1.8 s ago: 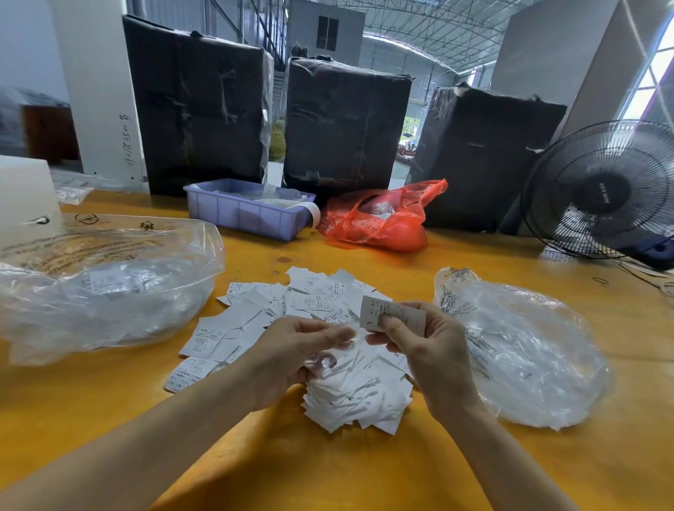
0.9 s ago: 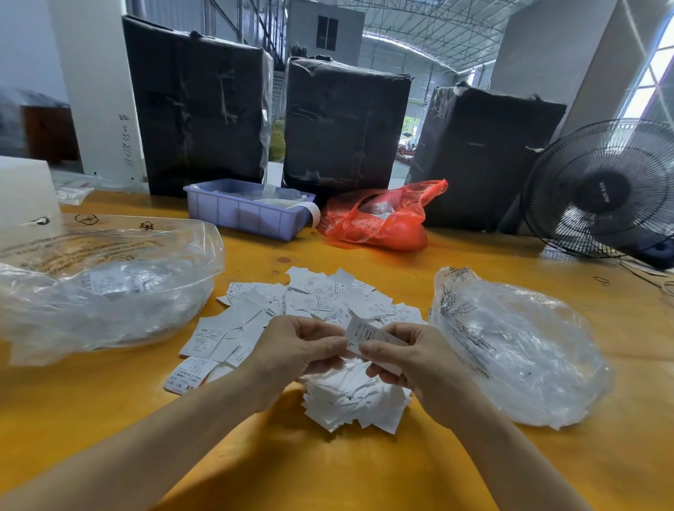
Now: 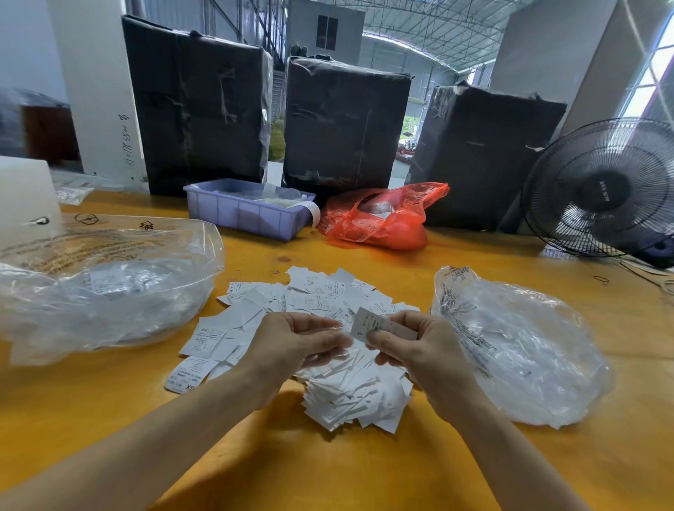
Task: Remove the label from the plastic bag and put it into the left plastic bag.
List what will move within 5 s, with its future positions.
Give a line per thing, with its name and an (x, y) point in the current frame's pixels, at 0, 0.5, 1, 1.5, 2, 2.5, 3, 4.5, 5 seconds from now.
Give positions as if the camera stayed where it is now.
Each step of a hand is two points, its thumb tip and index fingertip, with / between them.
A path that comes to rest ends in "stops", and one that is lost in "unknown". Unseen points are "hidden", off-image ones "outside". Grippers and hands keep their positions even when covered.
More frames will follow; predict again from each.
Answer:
white printed label: (381, 329) (375, 334) (371, 350) (361, 350) (342, 345) (353, 350) (337, 362) hidden hidden
small clear plastic bag: (329, 350) (326, 354) (335, 364) (349, 353) (342, 345) (353, 348) (337, 359) hidden hidden
left hand: (349, 342)/(343, 326) (341, 341)/(341, 330) (349, 353)/(353, 342) (348, 351)/(349, 340) (348, 332)/(345, 325) (347, 334)/(348, 334) (341, 327)/(343, 331) (111, 294)/(100, 278) (356, 279)/(351, 309)
right hand: (367, 336)/(373, 333) (363, 345)/(366, 341) (353, 361)/(360, 355) (355, 354)/(361, 331) (337, 348)/(351, 306) (358, 332)/(357, 306) (344, 349)/(347, 325) (514, 335)/(510, 317) (381, 316)/(379, 304)

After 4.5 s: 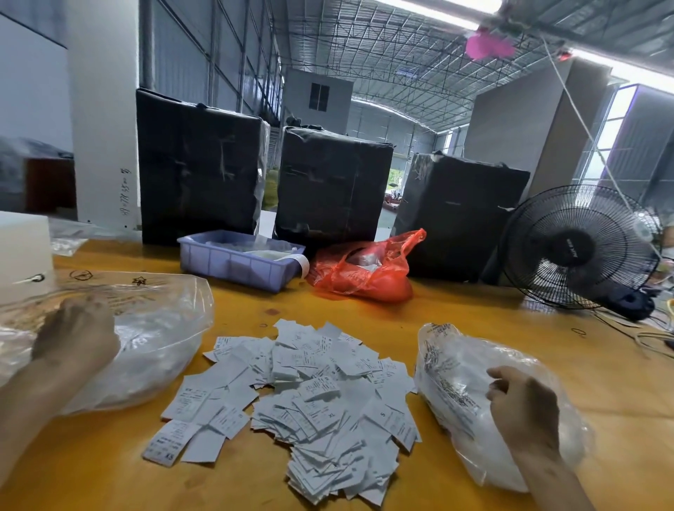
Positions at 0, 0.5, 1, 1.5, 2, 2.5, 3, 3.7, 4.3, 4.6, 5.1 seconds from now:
white printed label: hidden hidden hidden hidden hidden hidden hidden hidden (385, 390) (353, 396) (353, 397)
small clear plastic bag: hidden (343, 381) (338, 382) (348, 374) (338, 391) (337, 394) (336, 401) (330, 407) (323, 407) (317, 416) (320, 417)
left hand: (93, 351)/(85, 333) (341, 345)/(337, 369) (337, 392)/(342, 397) (326, 377)/(323, 387) (330, 392)/(325, 380) (346, 419)/(333, 391) (348, 439)/(345, 368) (323, 415)/(313, 395) (325, 391)/(325, 406) (329, 393)/(329, 411) (332, 396)/(335, 413)
right hand: (497, 393)/(492, 374) (366, 378)/(364, 365) (349, 390)/(353, 375) (364, 380)/(372, 363) (509, 384)/(510, 350) (349, 391)/(345, 396) (326, 421)/(339, 423) (372, 416)/(395, 392) (383, 382)/(384, 387) (347, 390)/(345, 385) (350, 393)/(347, 383)

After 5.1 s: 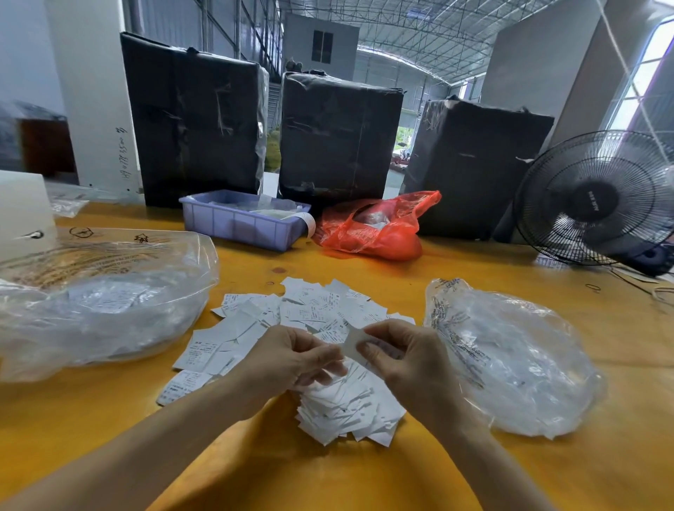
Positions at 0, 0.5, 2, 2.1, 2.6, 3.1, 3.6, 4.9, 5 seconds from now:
white printed label: (361, 348) (356, 369) (353, 375) (352, 370) (339, 362) (336, 364) (328, 361) (345, 334) (299, 288)
small clear plastic bag: (329, 367) (330, 369) (346, 376) (345, 371) (339, 360) (336, 362) (329, 359) (345, 334) (299, 288)
left hand: (340, 347)/(343, 363) (345, 351)/(342, 367) (355, 352)/(354, 379) (355, 346)/(353, 375) (346, 332)/(353, 357) (344, 328)/(357, 350) (336, 318)/(352, 333) (330, 348)/(328, 347) (280, 293)/(284, 296)
right hand: (358, 344)/(355, 334) (341, 367)/(342, 360) (338, 373)/(345, 327) (336, 366)/(351, 319) (345, 348)/(343, 322) (341, 350)/(346, 335) (346, 340)/(340, 353) (377, 331)/(376, 326) (409, 319)/(404, 313)

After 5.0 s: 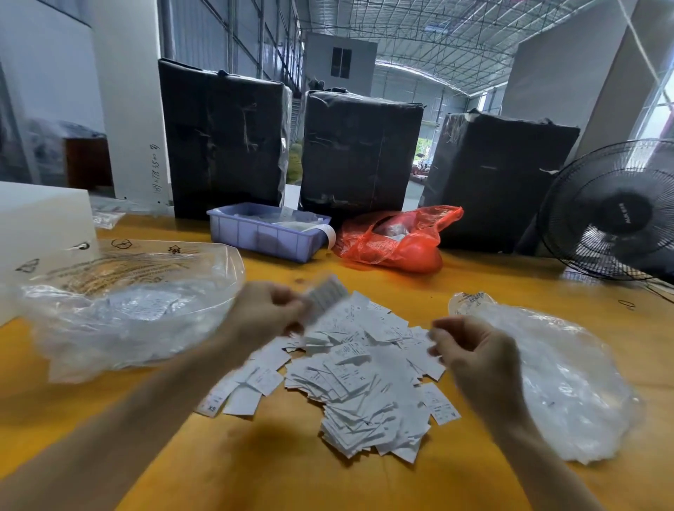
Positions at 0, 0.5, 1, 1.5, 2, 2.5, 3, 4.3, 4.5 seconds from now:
small clear plastic bag: hidden hidden (451, 310) (358, 325) (356, 347) (344, 339) (339, 345) (346, 356) (346, 360)
left hand: (304, 304)/(308, 307) (72, 266)/(74, 267) (315, 276)/(306, 269) (369, 347)/(365, 353) (388, 371)/(377, 360) (341, 332)/(335, 334) (338, 332)/(332, 339) (339, 338)/(336, 343) (348, 341)/(345, 345)
right hand: (432, 333)/(427, 327) (513, 369)/(523, 387) (460, 309)/(436, 318) (380, 347)/(364, 349) (382, 353)/(379, 355) (403, 354)/(399, 352) (350, 375)/(358, 372) (369, 347)/(364, 336) (389, 308)/(396, 309)

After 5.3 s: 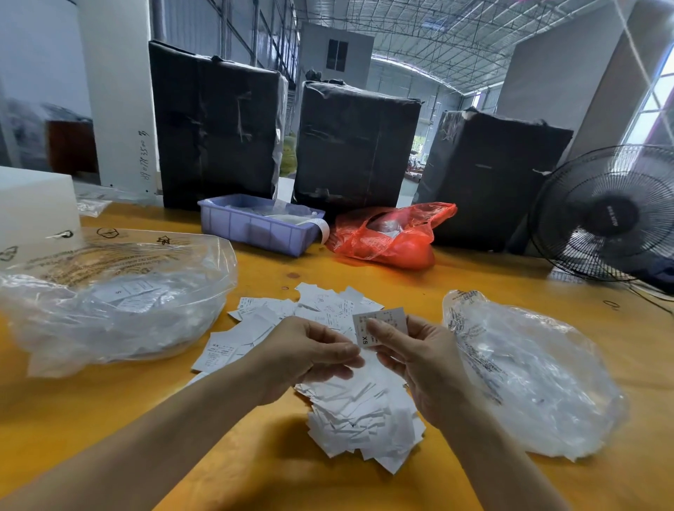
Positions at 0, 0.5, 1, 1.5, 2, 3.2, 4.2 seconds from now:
white printed label: (380, 327) (385, 321) (386, 319) (383, 324) (367, 344) (377, 331) (372, 342)
small clear plastic bag: (348, 363) (344, 363) (345, 363) (333, 364) (336, 359) stops
left hand: (361, 353)/(359, 353) (356, 350)/(355, 349) (357, 348)/(357, 349) (361, 346)/(363, 347) (350, 336)/(353, 338) (352, 329)/(356, 337) (352, 326)/(355, 335)
right hand: (370, 325)/(366, 321) (373, 314)/(373, 314) (372, 314)/(374, 314) (368, 319)/(371, 317) (350, 343)/(351, 339) (362, 327)/(368, 332) (355, 336)/(364, 340)

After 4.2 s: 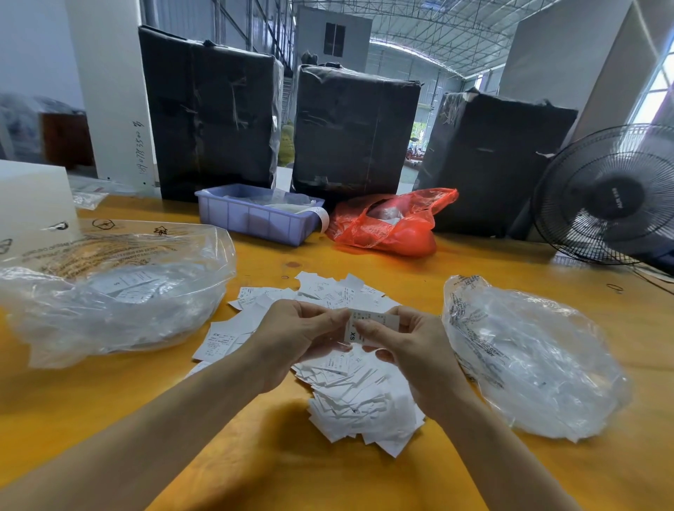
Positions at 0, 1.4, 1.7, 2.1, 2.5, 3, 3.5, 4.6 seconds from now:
white printed label: (372, 328) (384, 316) (383, 312) (376, 317) (371, 329) (365, 354) (364, 353) (339, 333)
small clear plastic bag: (335, 341) (348, 348) (346, 345) (341, 344) (337, 343) (332, 353) (350, 360) (339, 330)
left hand: (351, 312)/(355, 322) (354, 336)/(358, 332) (354, 331)/(358, 326) (352, 323)/(356, 321) (351, 320)/(353, 319) (351, 331)/(356, 334) (364, 345)/(367, 353) (345, 287)/(357, 297)
right hand: (355, 322)/(363, 326) (372, 315)/(383, 304) (372, 311)/(384, 308) (366, 318)/(379, 314) (362, 332)/(375, 327) (352, 370)/(362, 352) (349, 356)/(353, 340) (348, 317)/(353, 318)

